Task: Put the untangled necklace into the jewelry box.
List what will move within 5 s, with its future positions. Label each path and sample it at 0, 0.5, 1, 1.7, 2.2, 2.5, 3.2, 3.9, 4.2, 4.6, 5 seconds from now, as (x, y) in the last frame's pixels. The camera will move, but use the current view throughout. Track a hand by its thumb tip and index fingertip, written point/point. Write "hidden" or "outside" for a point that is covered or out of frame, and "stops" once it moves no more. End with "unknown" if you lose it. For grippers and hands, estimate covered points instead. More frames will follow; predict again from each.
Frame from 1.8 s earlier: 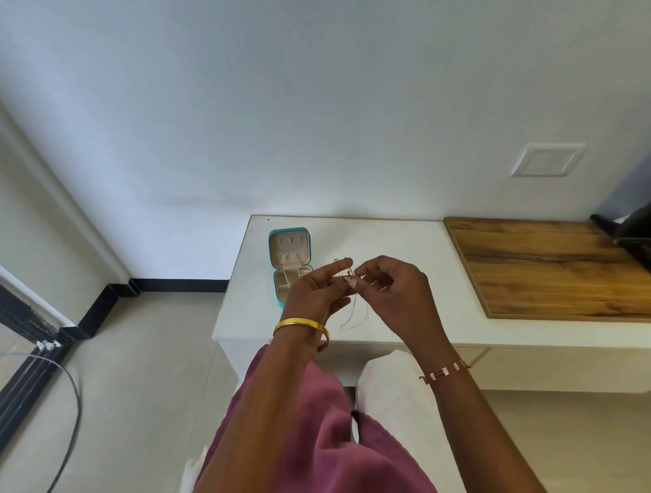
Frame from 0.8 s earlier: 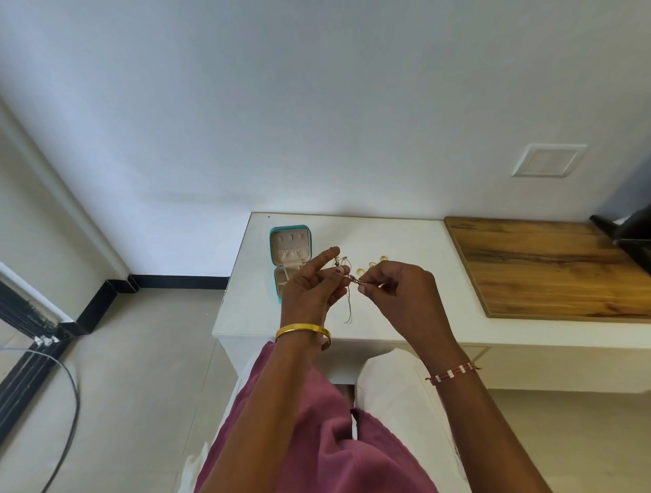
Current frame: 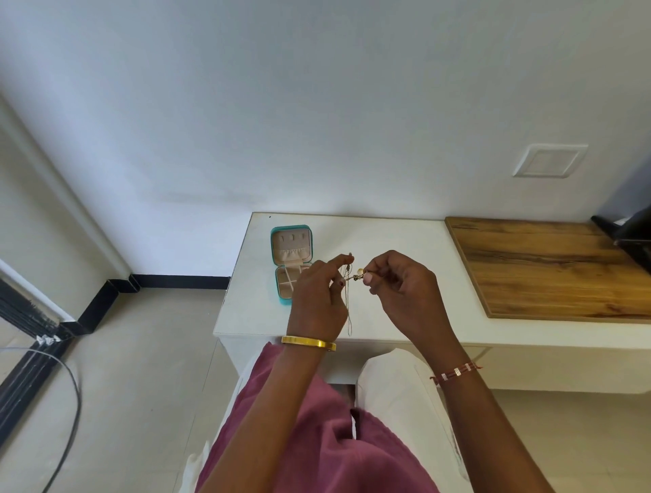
thin rose-gold pendant necklace: (349, 283) (367, 290) (366, 297) (368, 296) (373, 287) (381, 305) (370, 304) (369, 299) stops
left hand: (331, 280)/(351, 251) (358, 275)/(369, 272) (366, 284)/(368, 275) (363, 286)/(369, 283) (365, 287)/(376, 288) (370, 288)/(376, 287) (364, 284)/(367, 280) (351, 280)/(362, 282) (354, 288)/(366, 297) (355, 286)/(356, 297) (358, 281)/(366, 290)
right hand: (364, 275)/(365, 276) (374, 268)/(366, 265) (378, 261)/(374, 265) (377, 266)/(372, 269) (381, 259)/(383, 261) (373, 276)/(376, 282) (373, 282)/(371, 293) (379, 283)/(377, 292) (371, 286)/(367, 294) (372, 285)/(382, 294) (372, 285)/(374, 292)

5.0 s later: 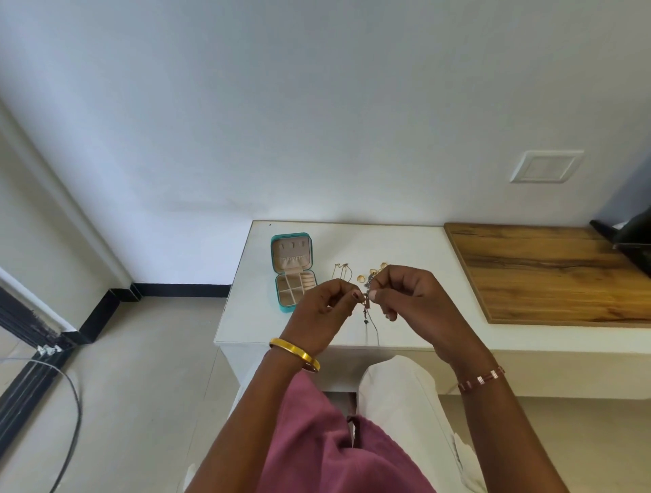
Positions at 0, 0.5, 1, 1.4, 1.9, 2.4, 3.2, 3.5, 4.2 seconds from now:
thin rose-gold pendant necklace: (366, 306) (360, 289) (362, 307) (354, 324) (372, 304) (370, 305) (365, 305) (362, 308) (365, 295)
left hand: (357, 288)/(365, 297) (348, 279)/(363, 292) (349, 278)/(365, 297) (357, 290)/(370, 307) (363, 298)/(370, 301) (357, 305)/(367, 303) (357, 296)/(366, 293) (361, 292)/(371, 290) (356, 299)/(359, 296)
right hand: (371, 292)/(372, 299) (364, 285)/(361, 283) (365, 296)/(364, 304) (363, 302)/(370, 301) (383, 297)/(379, 305) (377, 291)/(373, 298) (381, 285)/(372, 295) (380, 296)/(361, 294) (377, 280)/(383, 300)

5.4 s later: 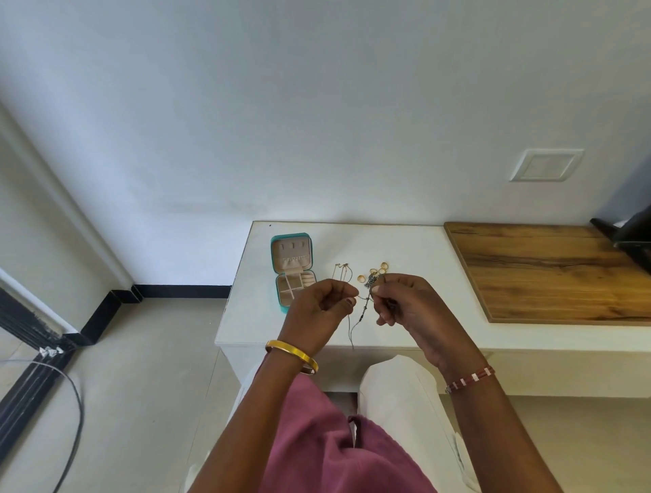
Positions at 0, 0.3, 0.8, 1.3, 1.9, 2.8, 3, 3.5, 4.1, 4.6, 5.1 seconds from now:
left hand: (351, 298)/(359, 293) (368, 299)/(371, 295) (364, 294)/(367, 293) (349, 299)/(356, 300) (361, 291)/(368, 291) (349, 293)/(360, 297) (351, 295)/(359, 297) (352, 295)/(354, 292) (357, 303)/(360, 300) stops
right hand: (375, 289)/(374, 305) (372, 291)/(370, 308) (371, 291)/(360, 301) (370, 291)/(364, 306) (374, 290)/(364, 300) (360, 296)/(359, 301) (366, 300)/(364, 306) (364, 303)/(362, 310) (367, 301)/(365, 306) stops

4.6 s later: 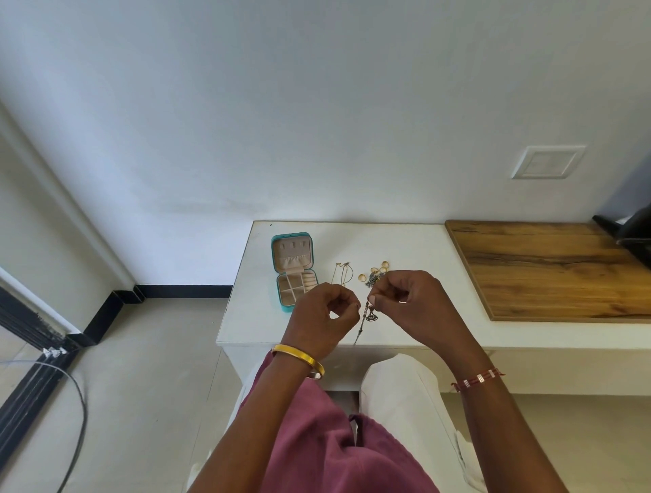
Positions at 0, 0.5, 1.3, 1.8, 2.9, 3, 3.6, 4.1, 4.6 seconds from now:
thin rose-gold pendant necklace: (368, 313) (363, 312) (341, 313) (357, 313) (334, 332) (335, 331) (345, 325) (339, 291) (341, 304)
left hand: (356, 302)/(359, 302) (356, 298)/(356, 297) (335, 299)/(345, 300) (352, 301)/(360, 307) (328, 289)/(337, 279) (324, 288)/(334, 279) (337, 307)/(343, 323) (321, 284)/(331, 289) (315, 298)/(325, 299)
right hand: (370, 295)/(371, 302) (369, 299)/(369, 306) (347, 298)/(350, 300) (365, 307)/(366, 306) (328, 328)/(321, 321) (331, 326)/(330, 327) (365, 298)/(370, 309) (352, 300)/(349, 299) (354, 307)/(355, 312)

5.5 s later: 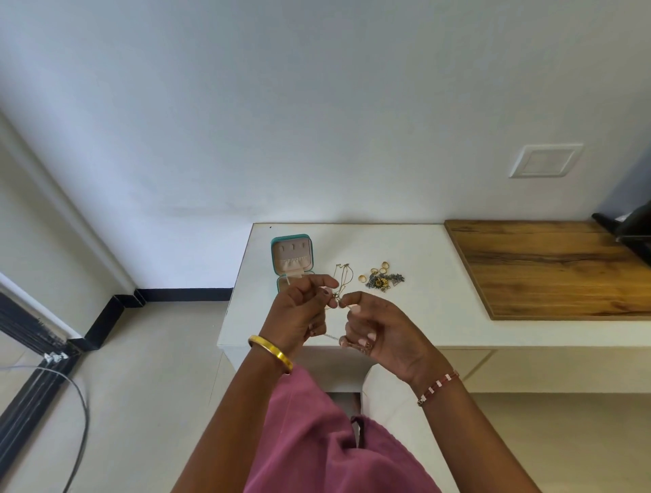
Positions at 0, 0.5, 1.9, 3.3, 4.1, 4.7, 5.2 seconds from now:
thin rose-gold pendant necklace: (336, 320) (351, 333) (313, 312) (296, 252) (302, 249) (304, 252) (311, 263)
left hand: (325, 292)/(338, 286) (329, 298)/(345, 303) (299, 283)/(308, 287) (276, 258)/(272, 245) stops
right hand: (344, 313)/(340, 308) (351, 300)/(349, 309) (310, 286)/(312, 288) (297, 241)/(301, 242) (310, 234)/(315, 238) (314, 246)/(317, 243) (315, 272)/(314, 269)

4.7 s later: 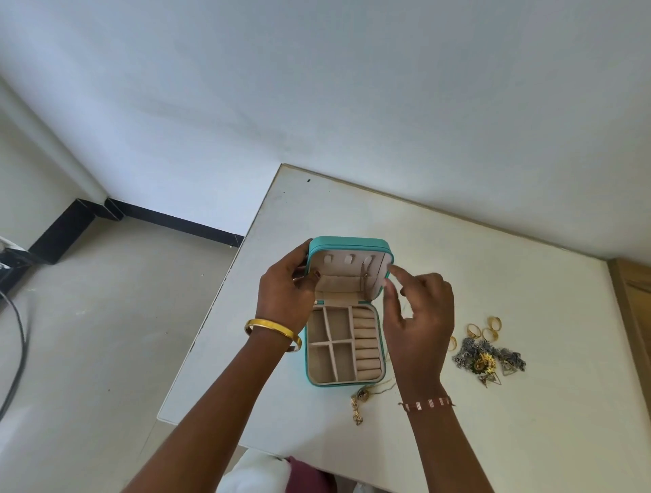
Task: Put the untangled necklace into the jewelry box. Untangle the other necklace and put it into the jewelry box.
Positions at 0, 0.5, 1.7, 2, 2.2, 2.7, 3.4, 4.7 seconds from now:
tangled gold chain necklace: (382, 388) (382, 388) (382, 388) (382, 388) (382, 388) (382, 388) (431, 395) (433, 394)
left hand: (317, 266)/(313, 232) (315, 265)/(309, 232) (321, 275)/(308, 246) (304, 292)/(291, 261) (295, 333)/(289, 304) (346, 413)/(358, 376) (338, 411)/(352, 367) (370, 440)/(392, 408)
right hand: (390, 276)/(394, 264) (368, 304)/(368, 295) (376, 285)/(374, 276) (414, 326)/(409, 314) (435, 368)/(431, 360) (388, 406)/(385, 373) (393, 421)/(392, 401) (413, 403)/(410, 395)

